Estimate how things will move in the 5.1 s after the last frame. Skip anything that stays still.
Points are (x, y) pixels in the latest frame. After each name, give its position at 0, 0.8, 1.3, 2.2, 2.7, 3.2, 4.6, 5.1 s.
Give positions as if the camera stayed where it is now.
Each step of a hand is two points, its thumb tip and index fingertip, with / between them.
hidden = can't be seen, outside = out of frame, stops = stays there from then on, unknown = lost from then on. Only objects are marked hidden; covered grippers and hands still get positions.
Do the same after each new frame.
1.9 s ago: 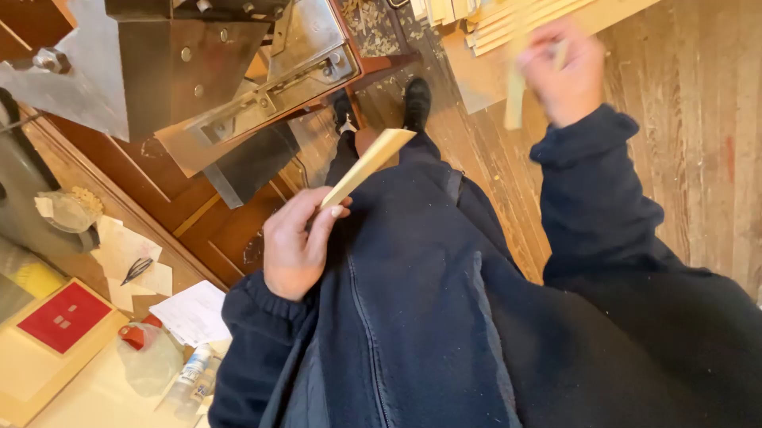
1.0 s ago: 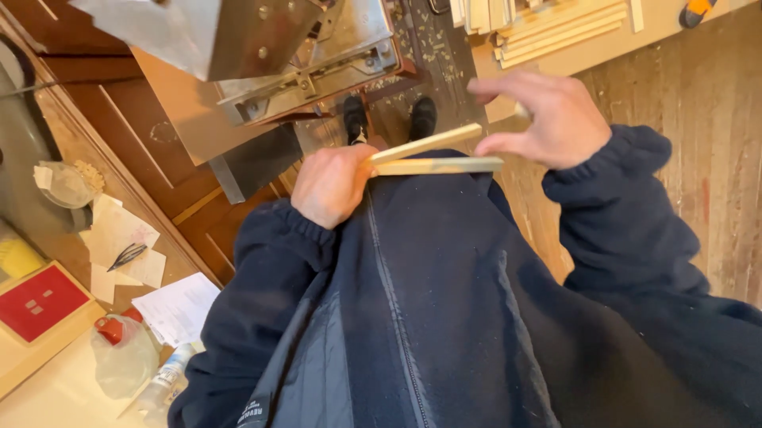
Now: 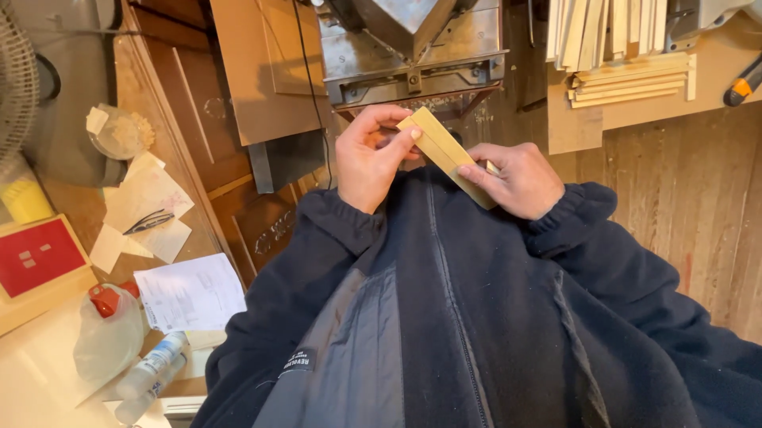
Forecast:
pale wooden strip: (443, 162) (442, 151) (443, 154) (391, 130) (356, 149) (341, 65) (324, 67) (320, 65)
pale wooden strip: (454, 152) (446, 147) (446, 150) (393, 127) (358, 145) (340, 62) (323, 64) (318, 63)
small wooden piece: (492, 168) (485, 175) (479, 178) (429, 156) (429, 155) (428, 154) hidden hidden
left hand: (415, 131)/(408, 114) (418, 136)/(412, 124) (423, 142)/(415, 134) (361, 99)/(358, 91) (354, 145)/(361, 156) (301, 73)/(317, 61) (308, 74)/(320, 65) (306, 72)/(324, 68)
right hand: (461, 169)/(462, 160) (458, 184)/(464, 160) (458, 196)/(466, 154) (417, 166)/(424, 134) (382, 149)/(373, 117) (421, 157)/(423, 154) (329, 79)/(329, 55) (322, 74)/(326, 45)

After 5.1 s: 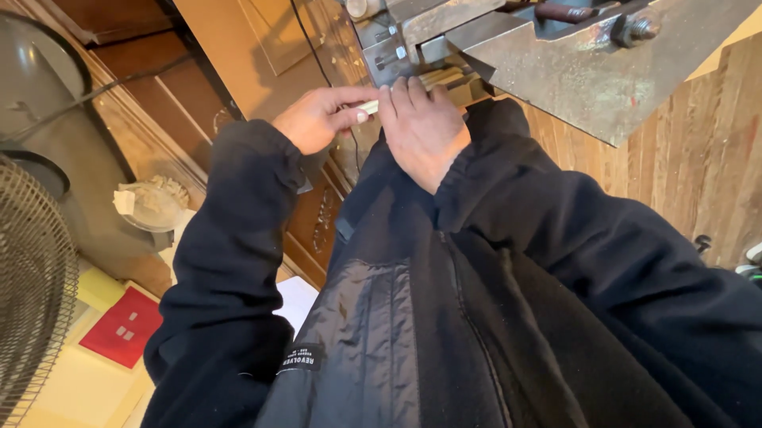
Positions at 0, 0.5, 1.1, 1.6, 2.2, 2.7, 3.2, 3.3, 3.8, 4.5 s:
pale wooden strip: (381, 103) (377, 104) (374, 104) (375, 102) (386, 118) hidden hidden hidden (411, 118) (397, 108)
pale wooden strip: (379, 101) (376, 101) (373, 101) (374, 99) (385, 116) hidden hidden hidden (411, 116) (397, 106)
left hand: (363, 113)/(378, 95) (359, 116)/(381, 92) (357, 118)/(378, 93) (356, 118)/(378, 91) (323, 147)/(305, 112) unknown
right hand: (393, 123)/(389, 85) (392, 137)/(391, 81) (398, 134)/(392, 81) (403, 148)/(390, 83) (416, 164)/(401, 102) unknown

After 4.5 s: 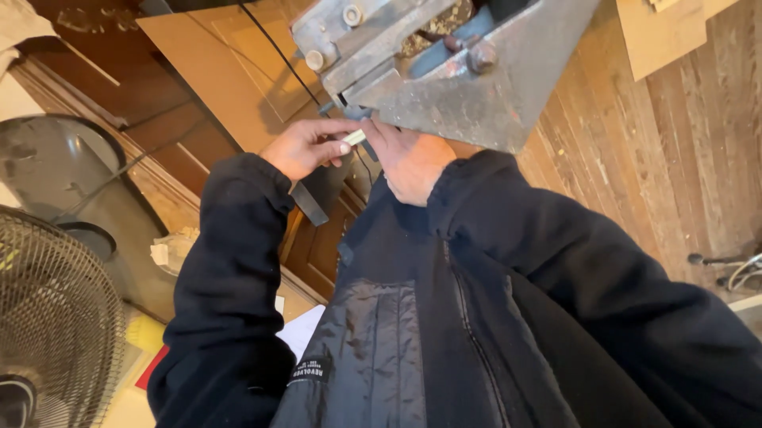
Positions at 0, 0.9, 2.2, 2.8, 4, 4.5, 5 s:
pale wooden strip: (357, 137) (363, 129) (368, 123) (370, 125) (356, 129) (270, 195) (413, 218)
pale wooden strip: (356, 134) (362, 127) (367, 120) (369, 123) (355, 126) hidden hidden
left hand: (347, 146)/(361, 125) (343, 145)/(355, 126) (337, 146)/(347, 129) (338, 146)/(347, 129) (306, 161)/(318, 148) (289, 239)/(302, 229) (406, 283)/(431, 240)
right hand: (389, 168)/(370, 117) (380, 175)/(378, 105) (381, 172)/(379, 106) (382, 172)/(380, 106) (383, 163)/(370, 111) (389, 146)/(387, 138) (473, 251)/(451, 235)

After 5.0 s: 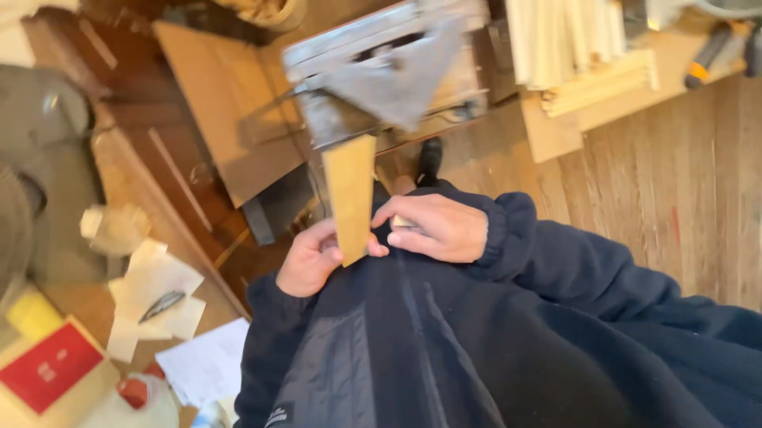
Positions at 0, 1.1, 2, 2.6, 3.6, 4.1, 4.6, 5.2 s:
pale wooden strip: (351, 196) (557, 122) (565, 115) (573, 120) (561, 127) (572, 127) (573, 123) hidden
pale wooden strip: hidden hidden (630, 60) (629, 48) hidden hidden hidden (670, 102)
small wooden piece: (401, 221) hidden hidden hidden hidden hidden hidden (675, 132)
left hand: (333, 248)/(365, 225) (566, 178)/(561, 170) (576, 171)/(568, 164) (583, 176)/(573, 169) (574, 181)/(565, 175) (582, 177)/(570, 173) (581, 171)/(572, 168) outside

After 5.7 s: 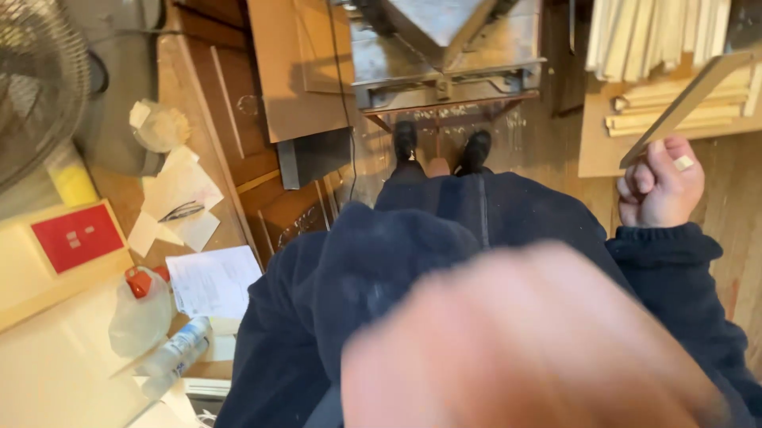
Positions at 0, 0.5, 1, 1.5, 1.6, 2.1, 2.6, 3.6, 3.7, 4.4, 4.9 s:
pale wooden strip: hidden (487, 81) (544, 72) (484, 158) (479, 162) (462, 152) (460, 153) (459, 137) (460, 136) (447, 127) (436, 201)
pale wooden strip: (685, 105) (547, 93) (562, 82) (492, 156) (484, 158) (472, 148) (465, 149) (463, 134) (463, 133) (450, 123) (437, 205)
small wooden piece: (682, 163) (554, 150) (531, 150) (525, 169) (507, 171) (504, 179) (501, 177) (491, 172) (492, 169) (496, 155) (562, 128)
left hand: (402, 184)/(444, 160) (422, 156)/(439, 149) (478, 132)/(493, 111) (450, 165)/(458, 155) (456, 170)/(459, 162) (456, 127)/(450, 88) (449, 123)/(443, 93) (447, 115)/(442, 93) (447, 114)/(442, 94) (432, 121)/(420, 108) (468, 176)/(456, 178)
right hand: (656, 139)/(655, 146) (527, 134)/(517, 137) (506, 134)/(501, 128) (496, 171)/(516, 142) (489, 177)/(510, 158) (471, 173)/(467, 182) (469, 169)/(465, 182) (458, 187)/(492, 164) (460, 186)/(495, 163) (476, 162)/(510, 139) (497, 165)/(477, 137)

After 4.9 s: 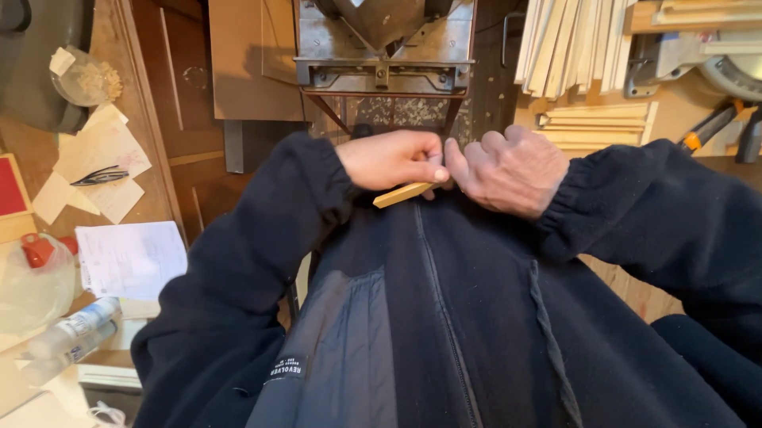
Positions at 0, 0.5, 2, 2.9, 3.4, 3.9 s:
pale wooden strip: (407, 191) (453, 156) (316, 94) (324, 85) stops
pale wooden strip: (407, 196) (457, 143) (318, 84) (323, 82) hidden hidden
small wooden piece: (536, 141) (613, 124) hidden hidden hidden hidden
left hand: (442, 173)/(430, 174) (420, 164)/(413, 149) (304, 100)/(302, 85) (311, 90)/(340, 80) (317, 86)/(333, 79) (317, 86)/(328, 80)
right hand: (471, 166)/(458, 135) (557, 155)/(581, 108) (356, 103)/(342, 82) (304, 115)/(341, 72) (300, 113)/(330, 65) (304, 120)/(331, 61)

